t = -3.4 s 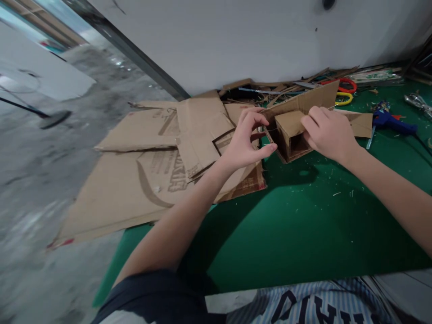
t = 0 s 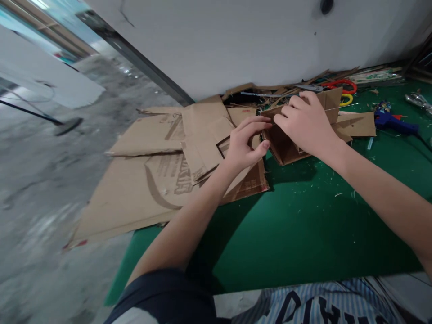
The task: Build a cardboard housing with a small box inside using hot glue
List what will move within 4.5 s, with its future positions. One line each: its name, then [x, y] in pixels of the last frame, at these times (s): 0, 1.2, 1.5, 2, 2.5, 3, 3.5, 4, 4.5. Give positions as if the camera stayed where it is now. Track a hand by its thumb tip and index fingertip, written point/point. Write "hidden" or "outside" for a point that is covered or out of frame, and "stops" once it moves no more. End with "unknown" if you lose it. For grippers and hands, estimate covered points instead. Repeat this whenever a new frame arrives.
open cardboard housing: [300, 126] [301, 125] [324, 119] [317, 118] [287, 102] [297, 95] stops
small cardboard box: hidden [313, 130] [314, 117] [294, 133] [316, 152] stops
thin metal wire: hidden hidden [341, 59] [297, 55] [281, 60] [266, 66] [252, 71] [253, 73] [254, 74]
left hand: [272, 142]/[274, 129] [277, 147]/[265, 104] [277, 153]/[271, 110] [277, 160]/[266, 114] [276, 170]/[270, 132] [291, 158]/[272, 120] [276, 102]/[273, 109] [283, 128]/[285, 127] [261, 104]/[262, 104]
right hand: [276, 122]/[275, 126] [345, 106]/[339, 112] [352, 45]/[346, 26] outside/[297, 13] [303, 71]/[249, 39] [339, 66]/[330, 30] [380, 132]/[381, 137] [378, 120]/[375, 122] [319, 98]/[324, 94]

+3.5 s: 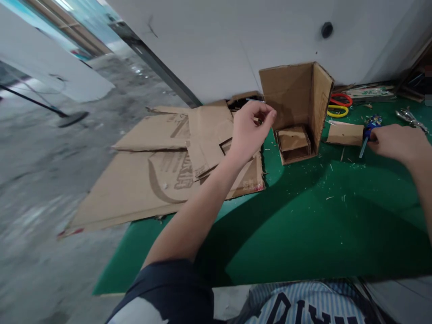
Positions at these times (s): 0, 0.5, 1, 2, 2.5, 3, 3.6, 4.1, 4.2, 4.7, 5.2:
open cardboard housing: [297, 103] [297, 103] [297, 103] [302, 103] [305, 103] [309, 102] stops
thin metal wire: [257, 83] [257, 84] [258, 86] [284, 84] [296, 83] [309, 77] [318, 81] [318, 81] [317, 82] [322, 79] [323, 74]
thin metal wire: hidden hidden hidden hidden [330, 73] hidden hidden hidden [322, 71] [319, 67] [315, 63]
left hand: [276, 111]/[273, 116] [281, 134]/[283, 133] [262, 112]/[263, 111] [288, 109]/[280, 92] unknown
right hand: [370, 142]/[372, 147] [368, 132]/[366, 133] [313, 110]/[318, 106] [308, 122]/[305, 123] [312, 123]/[310, 122] [311, 122]/[311, 124] [312, 126]/[309, 126] [313, 128]/[309, 127] [313, 128]/[310, 128] [309, 129]/[309, 128] [310, 126]/[307, 126]

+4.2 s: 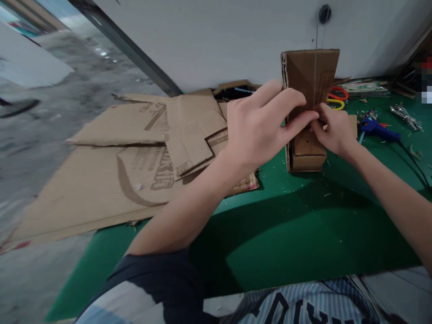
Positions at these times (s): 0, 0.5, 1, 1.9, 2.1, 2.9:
thin metal wire: [316, 70] [321, 67] [322, 62] [321, 63] [323, 63] [324, 61]
thin metal wire: [322, 59] [318, 54] [315, 49] [313, 47] [314, 45] [322, 55]

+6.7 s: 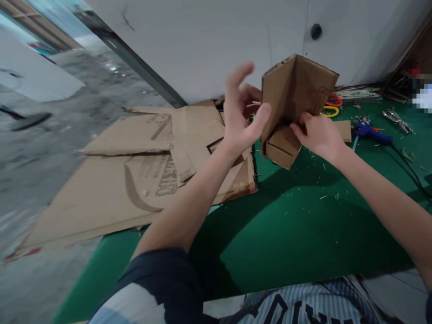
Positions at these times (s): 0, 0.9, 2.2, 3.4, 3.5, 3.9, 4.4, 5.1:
open cardboard housing: [296, 101] [312, 101] [319, 105] [320, 105] [319, 104] [319, 104] [317, 96] [314, 105]
small cardboard box: [283, 146] [292, 146] [305, 149] [306, 150] [305, 149] [305, 149] [305, 137] [304, 138]
thin metal wire: hidden [335, 77] hidden hidden [374, 91] [357, 53] [328, 90] [328, 87]
right hand: [292, 125]/[300, 129] [303, 119]/[305, 131] [310, 117]/[312, 124] [310, 117]/[309, 122] [312, 115]/[311, 122] [308, 118]/[309, 126] [311, 104]/[311, 119] [305, 120]/[307, 125]

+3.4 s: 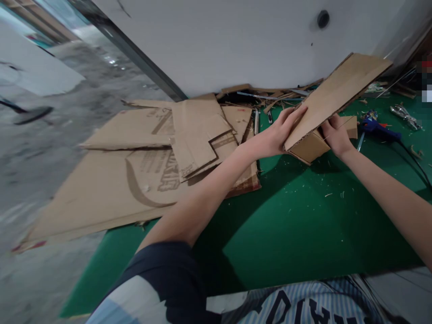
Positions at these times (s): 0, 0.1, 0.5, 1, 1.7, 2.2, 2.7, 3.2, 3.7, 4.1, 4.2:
open cardboard housing: [327, 99] [326, 98] [326, 98] [324, 89] [321, 99] [316, 100] [303, 125] [300, 126] [291, 124] stops
small cardboard box: [311, 146] [310, 145] [310, 145] [310, 132] [309, 134] [306, 131] [306, 120] [303, 118] [297, 116] [299, 116] [300, 115]
thin metal wire: hidden [385, 84] [369, 41] [335, 83] [335, 80] [338, 74] hidden hidden hidden hidden hidden
left hand: [300, 159]/[305, 107] [299, 160]/[304, 107] [298, 159]/[303, 108] [300, 155]/[304, 104] [299, 158]/[310, 135] [301, 155]/[303, 137] [301, 143]/[303, 133] [303, 160]/[288, 162] [286, 151]/[288, 152] stops
right hand: [316, 111]/[314, 117] [318, 110]/[317, 117] [314, 112]/[314, 121] [317, 98]/[316, 114] [311, 115]/[312, 120] [310, 120]/[313, 123] [322, 104]/[323, 112] [299, 130]/[295, 111] [312, 125]/[304, 105] [315, 121]/[305, 106] [317, 119]/[308, 105]

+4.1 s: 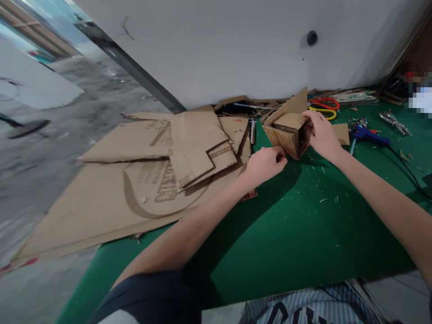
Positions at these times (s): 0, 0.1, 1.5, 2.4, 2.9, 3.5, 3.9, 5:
open cardboard housing: [286, 131] [286, 131] [281, 134] [287, 136] [284, 138] [285, 138] [287, 143] [287, 145]
small cardboard box: [293, 125] [294, 124] [281, 122] [282, 127] [282, 127] [282, 127] [282, 128] [284, 133]
left hand: [281, 159]/[283, 161] [281, 159]/[282, 161] [286, 154]/[291, 159] [288, 158]/[282, 161] [288, 156]/[289, 154] [291, 163]/[286, 158] [283, 133]/[289, 128] [291, 132]/[287, 134]
right hand: [308, 129]/[299, 116] [310, 127]/[301, 114] [298, 131]/[290, 119] [298, 153]/[287, 139] [299, 155]/[288, 139] [301, 155]/[289, 141] [301, 157]/[288, 154] [299, 159]/[298, 160]

